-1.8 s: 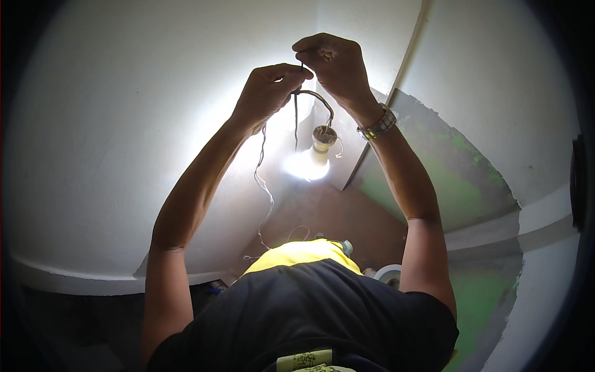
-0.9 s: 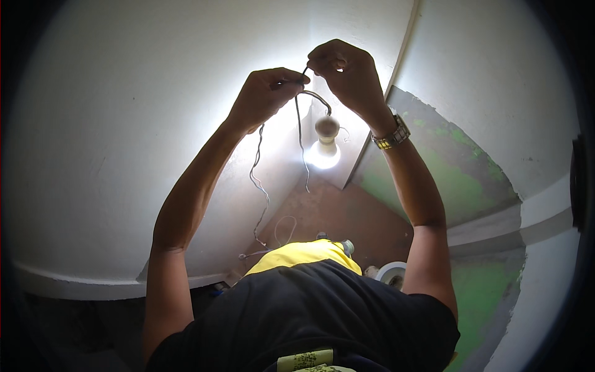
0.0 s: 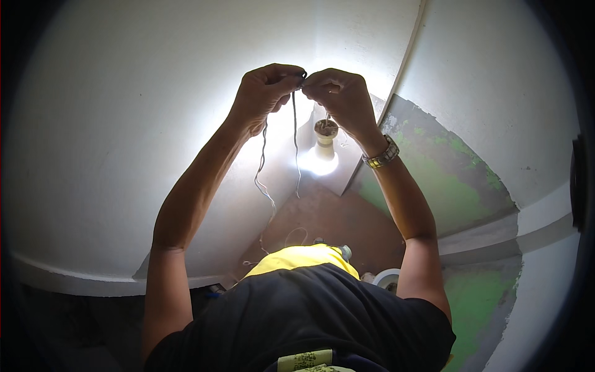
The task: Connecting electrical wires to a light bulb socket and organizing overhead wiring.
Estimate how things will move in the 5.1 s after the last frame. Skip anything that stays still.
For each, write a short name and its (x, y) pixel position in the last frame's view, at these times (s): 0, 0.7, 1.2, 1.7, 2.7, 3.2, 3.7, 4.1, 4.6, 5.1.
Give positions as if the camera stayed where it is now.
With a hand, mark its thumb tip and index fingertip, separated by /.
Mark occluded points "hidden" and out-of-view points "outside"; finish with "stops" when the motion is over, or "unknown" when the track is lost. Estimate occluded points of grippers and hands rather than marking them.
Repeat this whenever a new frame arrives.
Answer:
light bulb in white socket: (324, 149) (318, 156) (318, 146) (327, 144) (320, 139) (335, 146) (320, 142) (328, 141) (311, 130) (307, 139)
long twisted electrical wires: (258, 179) (249, 181) (251, 182) (253, 182) (255, 181) (257, 181) (253, 178) (254, 181) (249, 179) (244, 177)
short black wire: (295, 128) (285, 127) (294, 127) (293, 126) (295, 123) (304, 122) (306, 116) (287, 121) (284, 117) (279, 115)
left hand: (300, 78)/(302, 74) (298, 77)/(299, 73) (303, 79)/(304, 73) (299, 77)/(303, 70) (305, 71)/(301, 63) (309, 73)/(304, 58) (308, 74)/(300, 51) (297, 71)/(287, 52) (290, 76)/(281, 55) (285, 75)/(281, 54)
right hand: (308, 86)/(305, 82) (305, 79)/(305, 70) (314, 73)/(312, 67) (313, 81)/(312, 75) (313, 70)/(309, 66) (317, 67)/(315, 58) (315, 68)/(316, 58) (307, 67)/(307, 59) (300, 74)/(302, 66) (297, 73)/(301, 66)

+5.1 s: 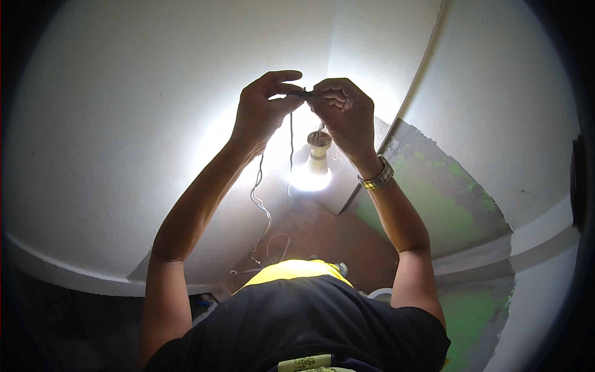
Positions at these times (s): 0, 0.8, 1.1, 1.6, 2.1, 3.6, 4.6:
light bulb in white socket: (317, 161) (311, 157) (310, 149) (306, 161) (301, 158) (323, 170) (342, 184)
long twisted electrical wires: (253, 193) (252, 194) (247, 192) (244, 196) (244, 199) (254, 199) (275, 199)
short black wire: (292, 136) (285, 136) (282, 137) (285, 137) (281, 137) (291, 142) (277, 152)
left hand: (300, 97)/(297, 75) (298, 95)/(289, 73) (293, 93)/(286, 72) (288, 96)/(281, 77) (290, 92)/(289, 80) (292, 90)/(290, 75) (304, 105)/(304, 94)
right hand: (312, 96)/(317, 89) (308, 92)/(311, 86) (306, 90)/(308, 84) (300, 93)/(301, 81) (301, 94)/(296, 76) (302, 96)/(296, 80) (304, 110)/(301, 115)

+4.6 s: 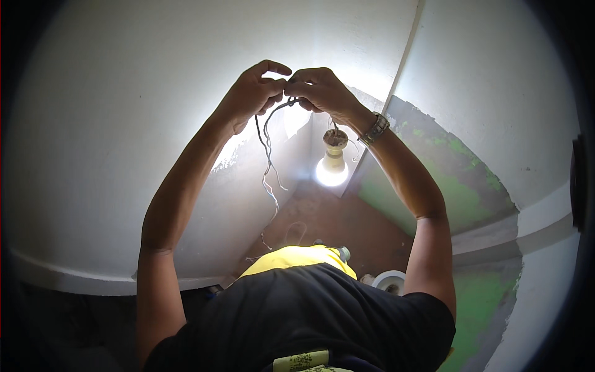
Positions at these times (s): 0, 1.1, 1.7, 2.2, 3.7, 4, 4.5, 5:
light bulb in white socket: (333, 158) (326, 136) (292, 93) (304, 76) (283, 75) (263, 84) (263, 60) (250, 38)
long twisted electrical wires: (266, 177) (243, 139) (192, 137) (202, 132) (197, 163) (199, 163) (192, 158) (168, 147)
short black wire: (266, 130) (261, 64) hidden outside (273, 1) (275, 10) (298, 119) (326, 88)
left hand: (288, 83)/(288, 72) (257, 41)/(258, 31) unknown
right hand: (289, 88)/(287, 93) (267, 75)/(269, 75) outside outside outside outside (250, 100)/(250, 87) (292, 63)/(294, 45)

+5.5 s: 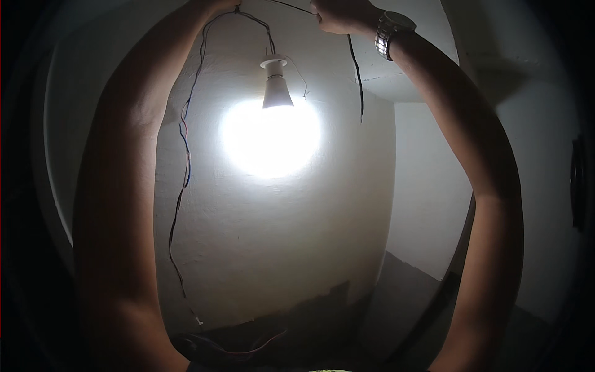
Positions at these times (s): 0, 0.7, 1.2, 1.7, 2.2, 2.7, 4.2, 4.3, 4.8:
light bulb in white socket: (276, 91) (279, 90) (294, 98) (307, 90) (299, 90) (297, 89) (305, 89) stops
long twisted electrical wires: (186, 149) (184, 137) (197, 154) (214, 154) (201, 139) (196, 143) (204, 139) (205, 139) (208, 136)
short black wire: (354, 58) (285, 34) (258, 102) (288, 73) (281, 17) (238, 63) (281, 49) (275, 52) (273, 54)
left hand: outside outside outside/(229, 5) outside/(246, 5) (245, 4)/(244, 1) (244, 6)/(238, 11) outside outside/(243, 0) outside
right hand: (325, 15)/(326, 11) outside (231, 59)/(238, 59) (266, 25)/(272, 25) outside outside outside outside (246, 0)/outside

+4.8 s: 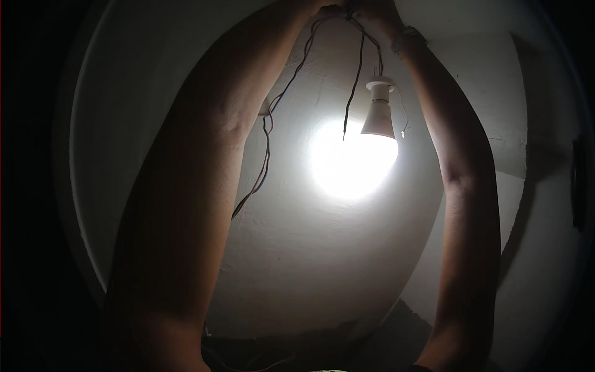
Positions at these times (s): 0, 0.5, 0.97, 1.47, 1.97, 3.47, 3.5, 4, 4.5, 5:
light bulb in white socket: (378, 119) (384, 122) (367, 116) (366, 117) (370, 120) (333, 184) (333, 184) hidden hidden hidden
long twisted electrical wires: (268, 139) (270, 135) (255, 127) (248, 132) (247, 150) (277, 322) (264, 326) (237, 321) (172, 351) (88, 324)
short black wire: (357, 74) (355, 73) (334, 52) (332, 56) (335, 58) hidden hidden hidden hidden hidden
left hand: (345, 2)/(346, 7) (349, 9)/(347, 13) (344, 10)/(342, 9) (344, 9)/(344, 6) (349, 5)/(339, 11) outside outside outside (78, 330)/(77, 320) (66, 310)/(68, 314)
right hand: (344, 10)/(356, 14) (360, 10)/(358, 11) outside outside (358, 2)/outside outside outside (166, 361)/(175, 352) (128, 347)/(126, 350) (61, 295)/(64, 294)

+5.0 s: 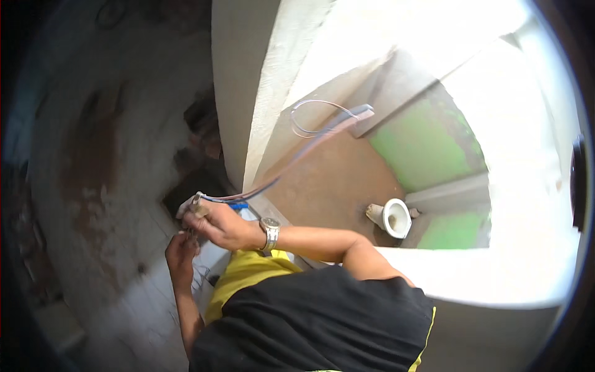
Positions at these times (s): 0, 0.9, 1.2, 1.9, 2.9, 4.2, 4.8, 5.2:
long twisted electrical wires: (288, 166) (335, 126) (338, 115) (303, 139) (243, 189) (228, 244) (197, 364) outside
left hand: (191, 239)/(194, 239) (183, 272)/(187, 264) (164, 274)/(165, 268) (154, 303)/(157, 302) (181, 178)/(226, 189) (156, 309)/(167, 301) (215, 360)/(240, 360) outside
right hand: (191, 220)/(185, 214) (374, 49)/(362, 62) (403, 39)/(388, 47) (430, 29)/(384, 37) (252, 119)/(243, 115) (271, 225)/(247, 201) (169, 366)/(160, 356) outside

